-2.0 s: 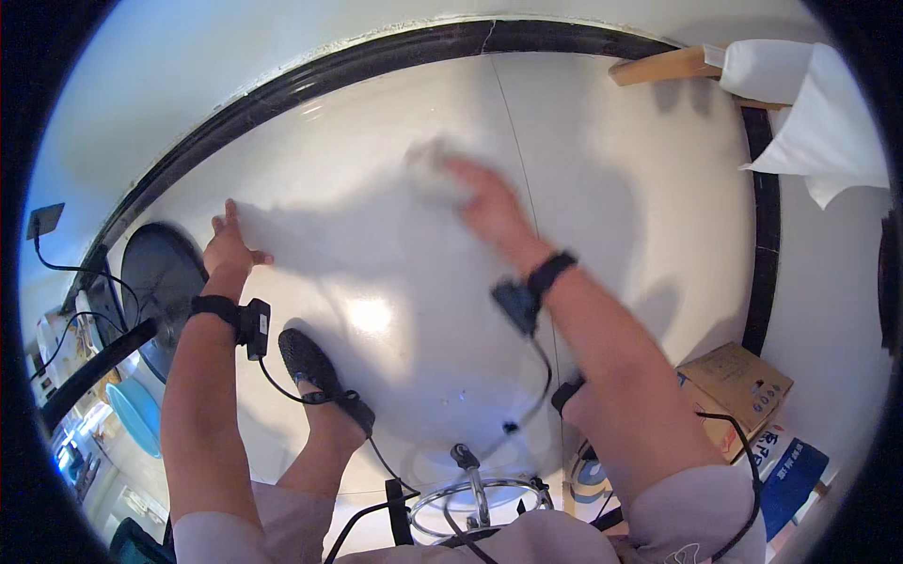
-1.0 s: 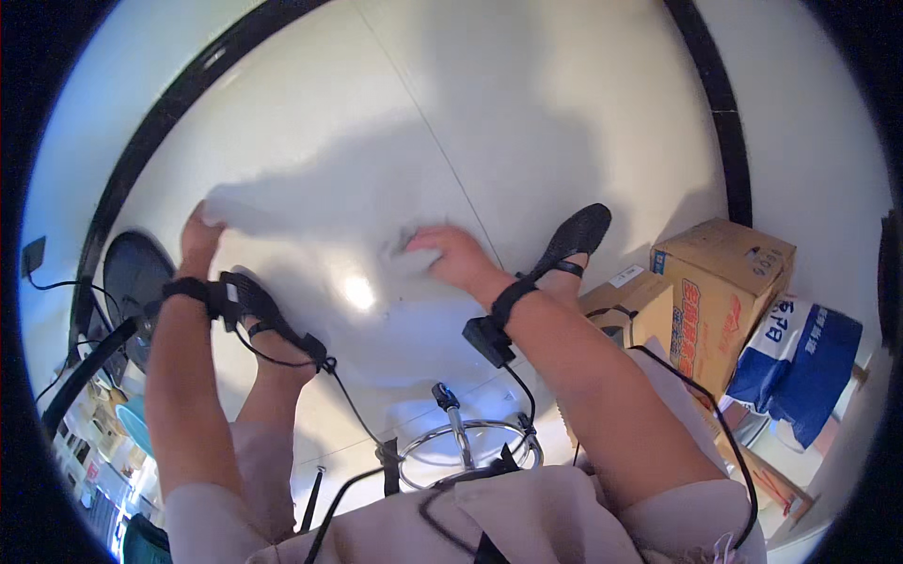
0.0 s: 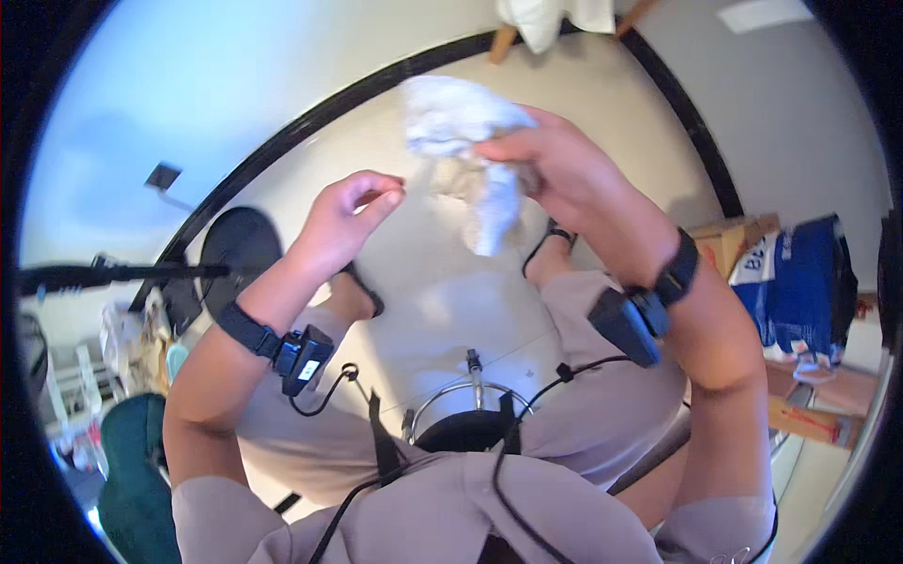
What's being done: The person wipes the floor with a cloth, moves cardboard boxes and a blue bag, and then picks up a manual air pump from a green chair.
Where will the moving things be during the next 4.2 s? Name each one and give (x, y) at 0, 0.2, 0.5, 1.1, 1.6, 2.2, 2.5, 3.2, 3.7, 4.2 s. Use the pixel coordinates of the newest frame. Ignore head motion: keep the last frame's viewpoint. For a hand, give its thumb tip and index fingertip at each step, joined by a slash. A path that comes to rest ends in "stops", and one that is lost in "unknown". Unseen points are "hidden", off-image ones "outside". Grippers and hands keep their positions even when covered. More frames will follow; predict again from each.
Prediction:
dirty white cleaning cloth: (466, 152) (480, 183) (466, 185) (426, 163) (419, 180) (394, 211) (424, 203) (350, 229) (356, 222) (384, 239)
left hand: (398, 195)/(400, 186) (354, 200)/(363, 211) (390, 218)/(380, 200) (329, 170)/(329, 159) (382, 209)/(353, 177) (329, 157)/(324, 148) (396, 198)/(388, 159) (292, 156)/(313, 160) (319, 189)/(311, 169) (290, 214)/(292, 196)
right hand: (480, 145)/(465, 123) (501, 169)/(477, 149) (486, 161)/(465, 149) (481, 128)/(463, 127) (441, 142)/(421, 150) (414, 177)/(406, 190) (449, 144)/(424, 164) (383, 268)/(389, 201) (443, 163)/(438, 152) (422, 188)/(418, 169)

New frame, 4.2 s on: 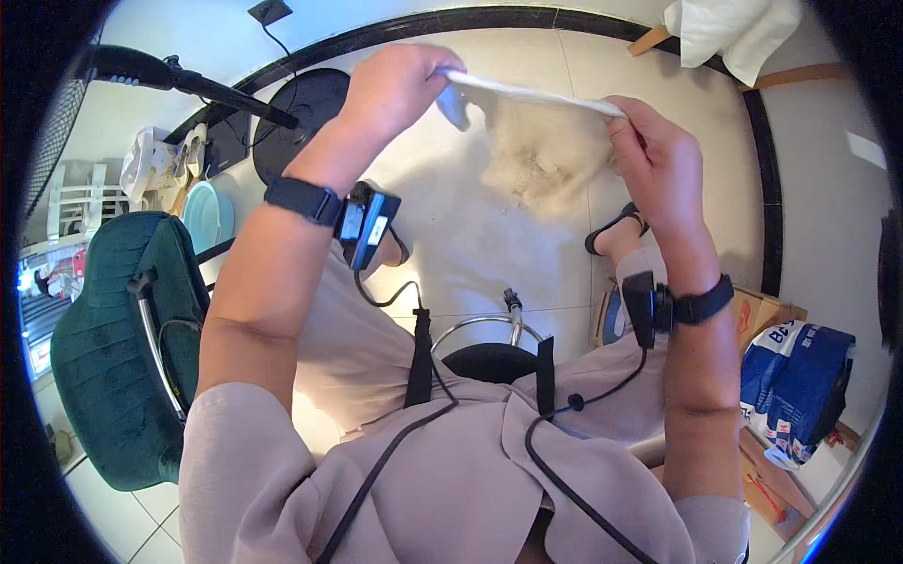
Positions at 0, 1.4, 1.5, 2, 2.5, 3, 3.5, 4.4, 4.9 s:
dirty white cleaning cloth: (539, 141) (523, 116) (498, 106) (485, 107) (488, 107) (492, 115) (522, 168) (542, 181) (509, 170)
left hand: (443, 76)/(452, 62) (404, 55)/(412, 45) (392, 43)/(398, 34) (361, 26)/(369, 21) (375, 44)/(389, 33) (430, 39)/(437, 46) (547, 105)/(558, 80) (544, 134)/(552, 120) (507, 121)/(528, 125)
right hand: (612, 117)/(609, 101) (630, 94)/(622, 91) (620, 102)/(615, 94) (568, 132)/(567, 113) (589, 113)/(587, 106) (592, 122)/(571, 103) (558, 153)/(540, 134) (575, 152)/(573, 132) (560, 170)/(569, 155)

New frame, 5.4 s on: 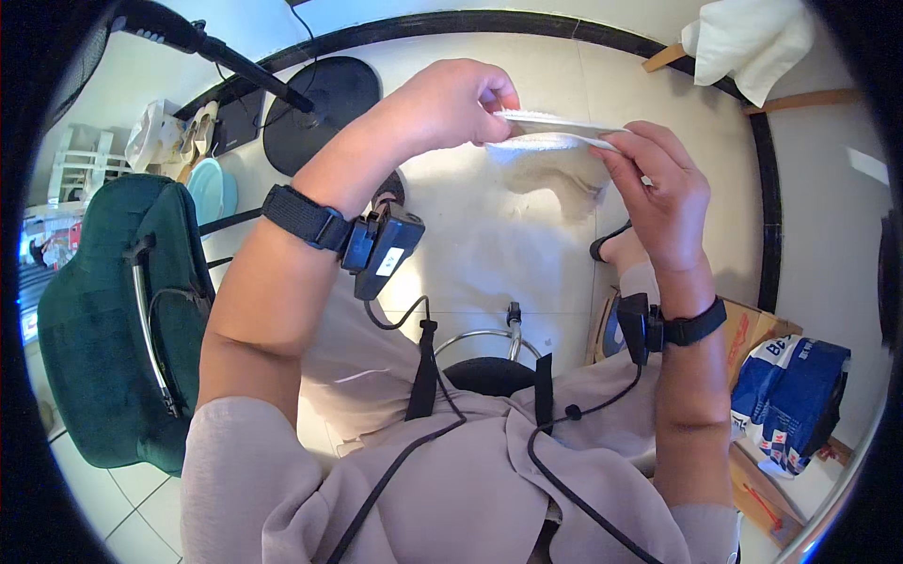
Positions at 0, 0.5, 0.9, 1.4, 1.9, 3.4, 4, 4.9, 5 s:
dirty white cleaning cloth: (553, 155) (542, 171) (534, 159) (563, 151) (557, 161) (673, 285) (483, 197) (555, 158) (497, 176)
left hand: (503, 128)/(503, 108) (536, 135)/(541, 105) (520, 75)/(506, 58) (523, 133)/(542, 114) (528, 227)/(531, 170) (402, 158)/(419, 115) (408, 172)/(429, 127) stops
right hand: (608, 151)/(614, 138) (616, 125)/(632, 119) (585, 107)/(600, 122) (546, 173)/(573, 140) (636, 113)/(640, 86) (685, 283)/(685, 274) (503, 209)/(492, 185) (562, 167)/(555, 154) (518, 187)/(507, 175)

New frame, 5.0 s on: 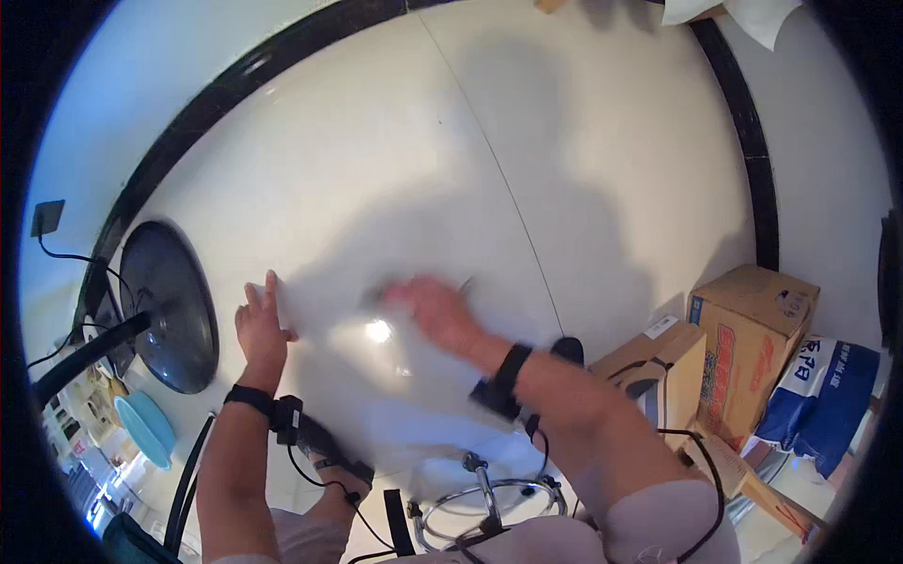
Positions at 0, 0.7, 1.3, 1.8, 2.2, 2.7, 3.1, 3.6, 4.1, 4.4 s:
dirty white cleaning cloth: (392, 296) (676, 159) (371, 367) (565, 101) (314, 222) (541, 166) (635, 99) (344, 273) (349, 319) (349, 319)
right hand: (428, 296)/(405, 288) (665, 145)/(666, 133) (387, 365)/(363, 362) (570, 94)/(577, 71) (375, 246)/(340, 234) (571, 170)/(561, 145) (648, 113)/(650, 102) (393, 277)/(359, 261) (467, 260)/(461, 230) (480, 261)/(469, 232)

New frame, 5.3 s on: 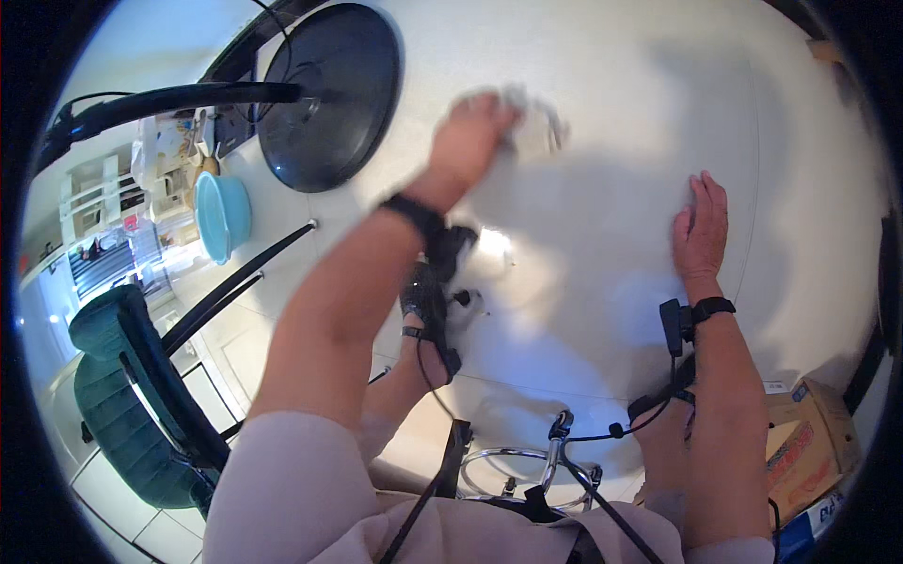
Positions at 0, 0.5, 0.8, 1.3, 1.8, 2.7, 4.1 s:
dirty white cleaning cloth: (528, 123) (495, 145) (473, 186) (567, 257) (544, 396) (545, 398) outside
left hand: (497, 135)/(513, 121) (456, 143)/(486, 118) (444, 189)/(456, 168) (522, 248)/(546, 220) (544, 379)/(549, 364) (540, 386)/(551, 383) outside
right hand: (692, 210)/(696, 178) (693, 206)/(697, 175) (696, 201)/(700, 170) (718, 270)/(715, 243) (735, 292)/(735, 274) (808, 312)/(809, 286) outside

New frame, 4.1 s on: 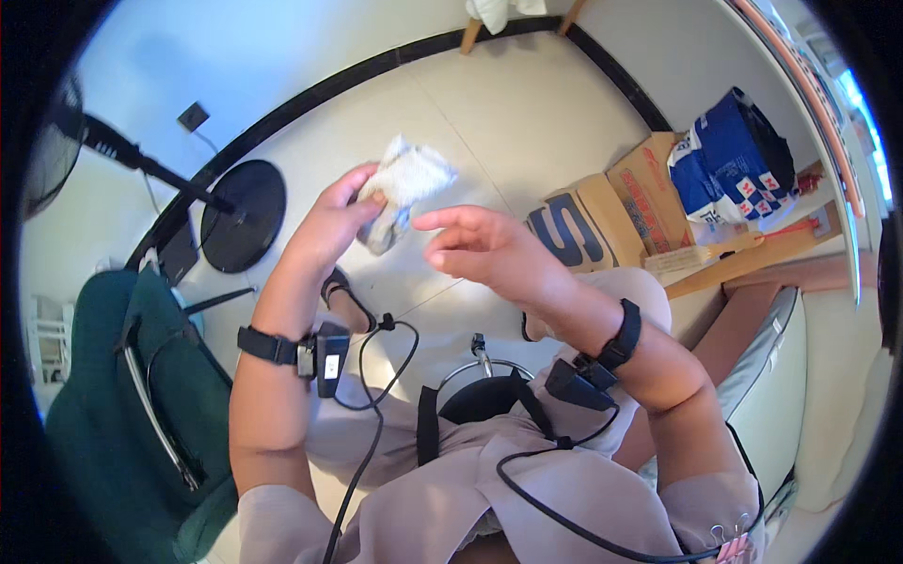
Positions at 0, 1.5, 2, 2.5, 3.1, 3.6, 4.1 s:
dirty white cleaning cloth: (404, 188) (473, 269) stops
left hand: (386, 193)/(388, 164) (519, 224)/(502, 201) (529, 229)/(517, 205) (510, 196)/(502, 181) (612, 278)/(617, 282) (692, 234)/(688, 247) (614, 225)/(610, 222)
right hand: (436, 248)/(421, 227) (637, 313)/(635, 313) (620, 320)/(616, 321) (720, 132)/(708, 122) (651, 32)/(644, 28) (680, 168)/(673, 168) (663, 253)/(657, 248)

